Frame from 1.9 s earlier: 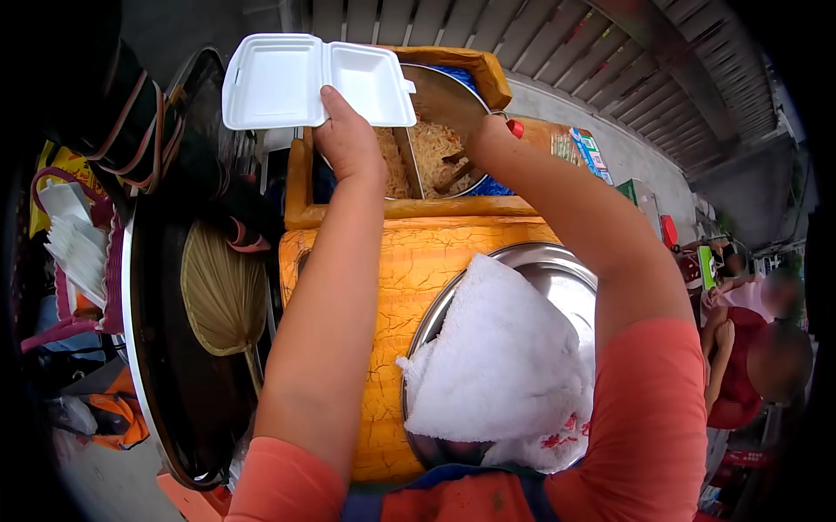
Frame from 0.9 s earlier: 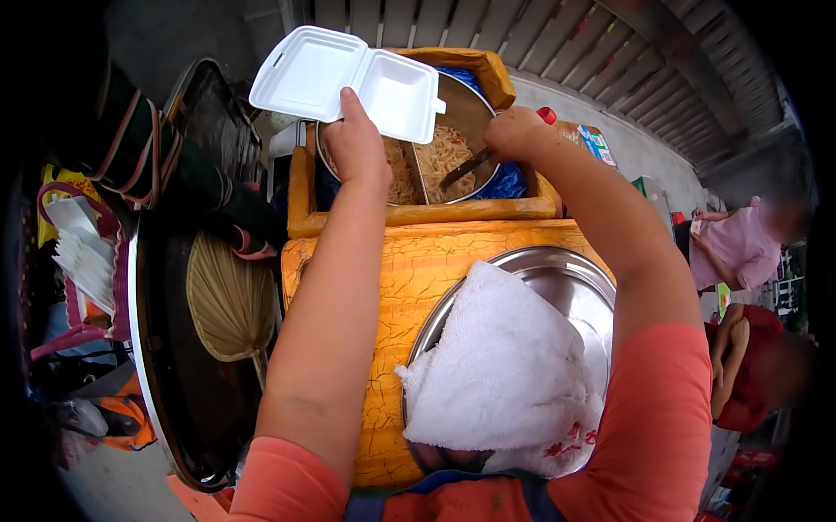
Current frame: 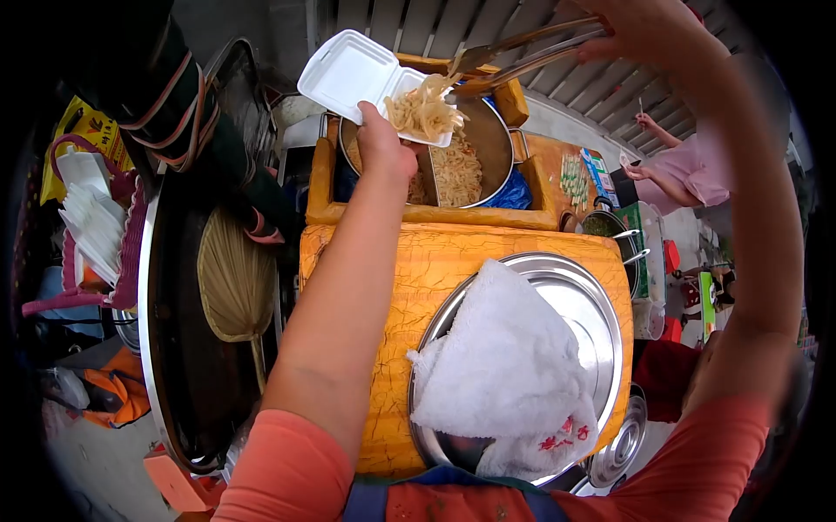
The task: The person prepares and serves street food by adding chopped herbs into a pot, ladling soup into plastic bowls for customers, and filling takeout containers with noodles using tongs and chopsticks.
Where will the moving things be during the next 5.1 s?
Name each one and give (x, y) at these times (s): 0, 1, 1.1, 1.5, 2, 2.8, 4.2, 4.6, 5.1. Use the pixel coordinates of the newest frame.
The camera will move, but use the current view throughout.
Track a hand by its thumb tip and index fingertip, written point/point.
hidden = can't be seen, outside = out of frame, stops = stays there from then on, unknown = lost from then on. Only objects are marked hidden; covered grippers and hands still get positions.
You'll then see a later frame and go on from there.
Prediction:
white foam takeout container: (383, 91) (373, 96) (370, 95) (386, 88) (387, 74) (387, 84) (448, 77) (433, 74) (414, 71)
metal tongs with red handle: (533, 51) (527, 112) (538, 93) (537, 23) (572, 108) (574, 83) (555, 152) (557, 99) (565, 68)
left hand: (364, 105)/(390, 97) (346, 109)/(371, 100) (344, 108)/(369, 97) (358, 106)/(389, 92) (356, 95)/(388, 77) (349, 104)/(375, 86) (377, 90)/(419, 77) unknown
right hand: (599, 60)/(631, 42) (554, 119)/(575, 116) (576, 97)/(598, 93) (602, 34)/(640, 31) (611, 111)/(621, 95) (629, 111)/(637, 107) (596, 182)/(605, 180) (589, 144)/(591, 151) (636, 82)/(633, 66)

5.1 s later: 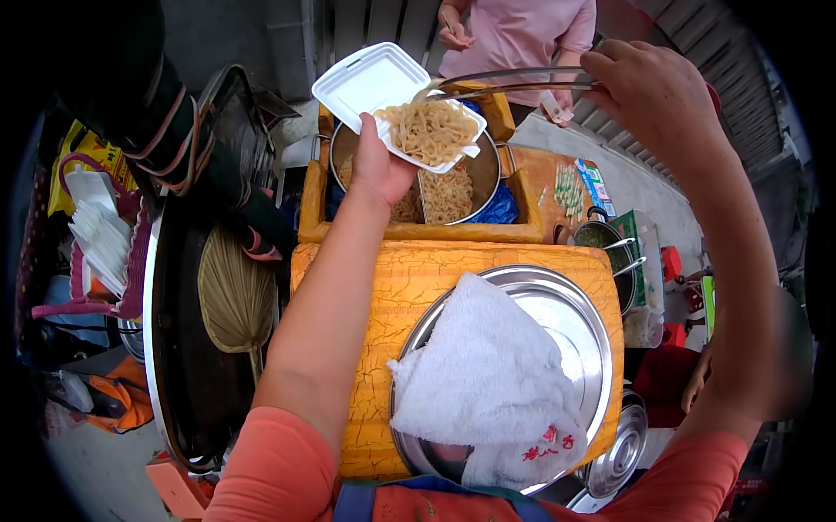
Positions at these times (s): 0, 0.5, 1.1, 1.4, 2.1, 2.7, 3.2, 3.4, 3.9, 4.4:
white foam takeout container: (377, 98) (360, 97) (421, 86) (477, 102) (551, 76) (653, 165) stops
metal tongs with red handle: (533, 80) (575, 154) (584, 117) (609, 224) (606, 283) (610, 288) (604, 292) (592, 294) (603, 307) (596, 305)
paper banknote: (554, 108) (554, 108) (554, 108) (554, 108) (554, 108) (518, 119) outside (441, 508) hidden hidden
right hand: (606, 87)/(602, 71) (645, 184)/(660, 166) (626, 185)/(641, 169) (615, 266)/(585, 274) (611, 309)/(573, 309) (610, 310)/(575, 313) (606, 303)/(573, 315) (598, 297)/(563, 311) (608, 306)/(570, 319) (603, 310)/(567, 324)

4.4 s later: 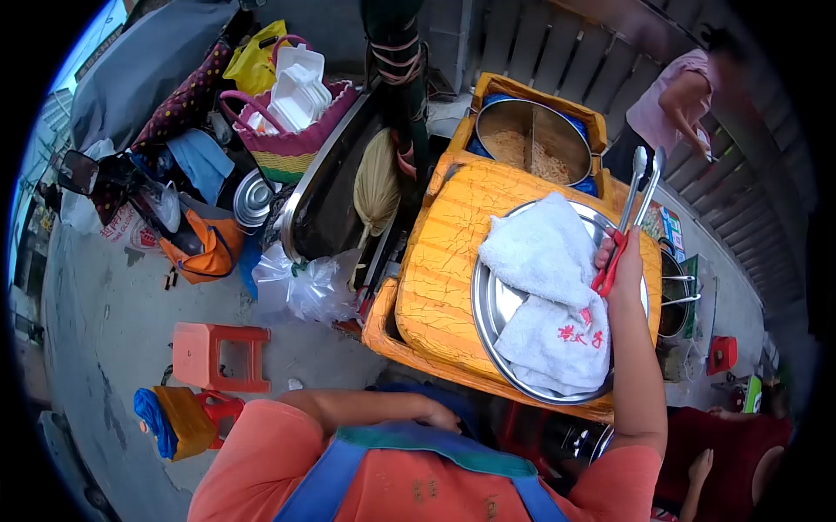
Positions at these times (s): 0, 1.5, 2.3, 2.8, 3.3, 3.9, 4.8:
metal tongs with red handle: (630, 219) (628, 211) (531, 153) (523, 149) hidden hidden hidden
white foam takeout container: hidden (169, 86) (477, 80) (482, 77) (397, 121) (164, 294) (123, 215)
left hand: (461, 431)/(459, 428) (143, 106)/(130, 100) (459, 92)/(457, 90) (487, 83)/(489, 98) (385, 175)/(389, 158) (162, 319)/(160, 309) (111, 233)/(112, 217)
right hand: (636, 226)/(609, 230) (637, 215)/(613, 222) (549, 154)/(551, 155) (546, 154)/(544, 152) (515, 141)/(509, 130) (156, 195)/(152, 170) (135, 167)/(138, 168)

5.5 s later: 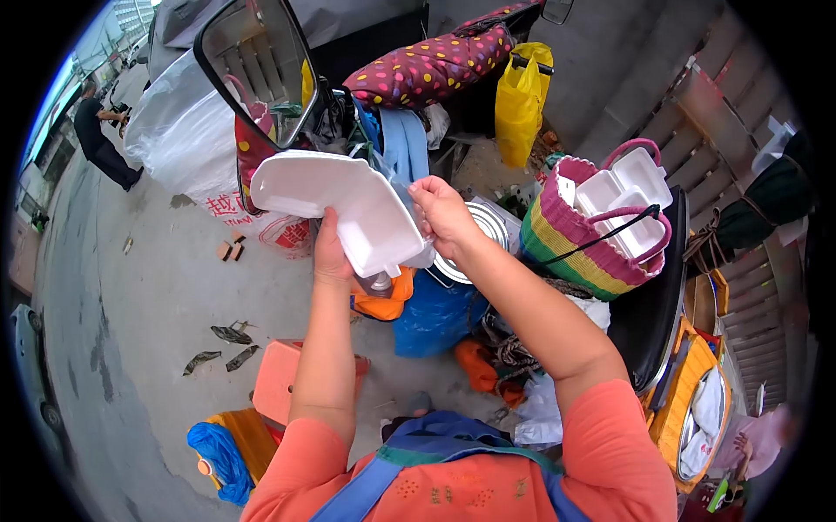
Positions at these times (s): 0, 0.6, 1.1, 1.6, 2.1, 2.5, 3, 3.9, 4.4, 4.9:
white foam takeout container: (350, 211) (382, 135) (525, 253) (639, 462) outside outside outside (659, 491) (718, 392) (746, 282)
clear plastic bag of spoons: (398, 198) (413, 225) (566, 335) (584, 502) outside outside outside outside hidden hidden
small clear plastic spoon: hidden hidden hidden hidden hidden hidden hidden outside (722, 500) hidden
left hand: (328, 205)/(353, 190) (364, 151)/(389, 144) (516, 261)/(526, 255) (645, 446)/(633, 462) outside outside outside (648, 499)/(658, 489) (712, 413)/(709, 400) (743, 293)/(738, 281)
right hand: (410, 186)/(412, 191) (434, 164)/(435, 166) (607, 333)/(603, 332) outside outside outside outside outside (725, 503)/(723, 505) (745, 371)/(748, 364)

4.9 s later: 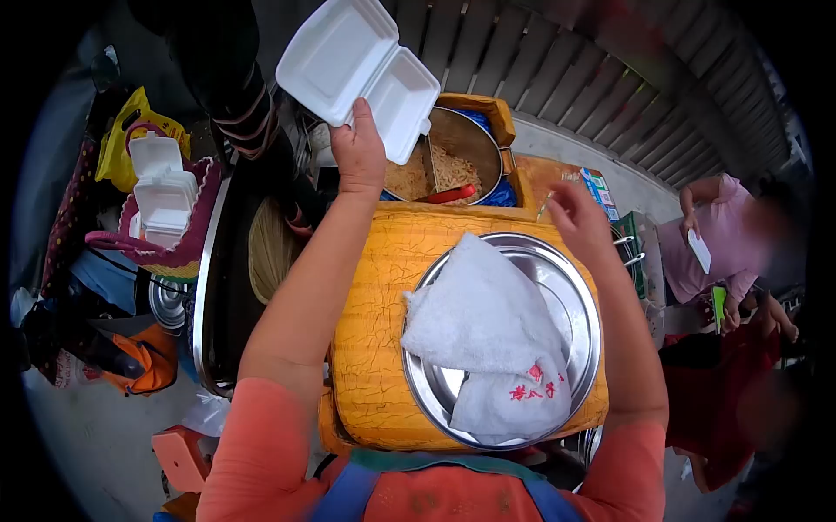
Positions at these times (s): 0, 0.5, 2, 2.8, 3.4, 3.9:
metal tongs with red handle: (438, 197) (463, 150) (458, 146) (444, 62) (427, 177) (485, 100)
white foam takeout container: (366, 78) (359, 105) (347, 104) (353, 111) stops
left hand: (359, 99)/(355, 93) (361, 119)/(353, 115) (352, 121)/(340, 114) (333, 131)/(357, 112) (328, 130)/(347, 116) (329, 130)/(347, 116)
right hand: (551, 205)/(552, 189) (502, 166)/(481, 149) (472, 143)/(502, 135) (476, 51)/(503, 27) (438, 177)/(446, 171) (507, 113)/(533, 108)

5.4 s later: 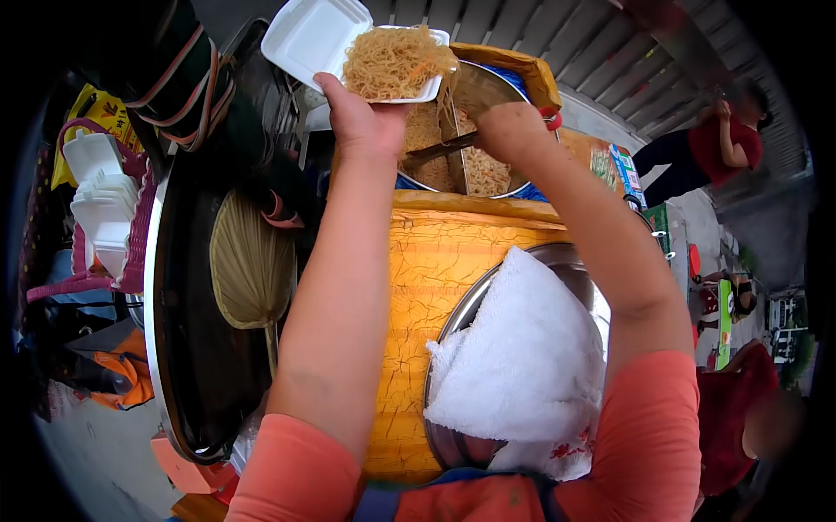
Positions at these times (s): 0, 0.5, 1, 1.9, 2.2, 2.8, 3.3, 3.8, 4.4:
metal tongs with red handle: (457, 144) (493, 138) (493, 132) (568, 36) (565, 120) (560, 34) (605, 122) (600, 93) (599, 124)
white foam takeout container: (353, 50) (352, 47) (346, 52) (370, 48) (400, 46) (412, 38) (433, 39) (448, 40) (427, 35)
left hand: (314, 79)/(360, 42) (312, 78)/(360, 38) (311, 79)/(353, 42) (333, 68)/(382, 42) (353, 56)/(387, 39) (365, 58)/(415, 41) (373, 50)/(424, 38) (385, 51)/(438, 42) (373, 46)/(417, 33)
right hand: (496, 138)/(497, 137) (520, 146)/(531, 136) (524, 139)/(532, 135) (634, 77)/(652, 46) (616, 155)/(634, 138) (626, 57)/(639, 43) (661, 157)/(678, 155) (633, 118)/(646, 123) (656, 165)/(672, 161)

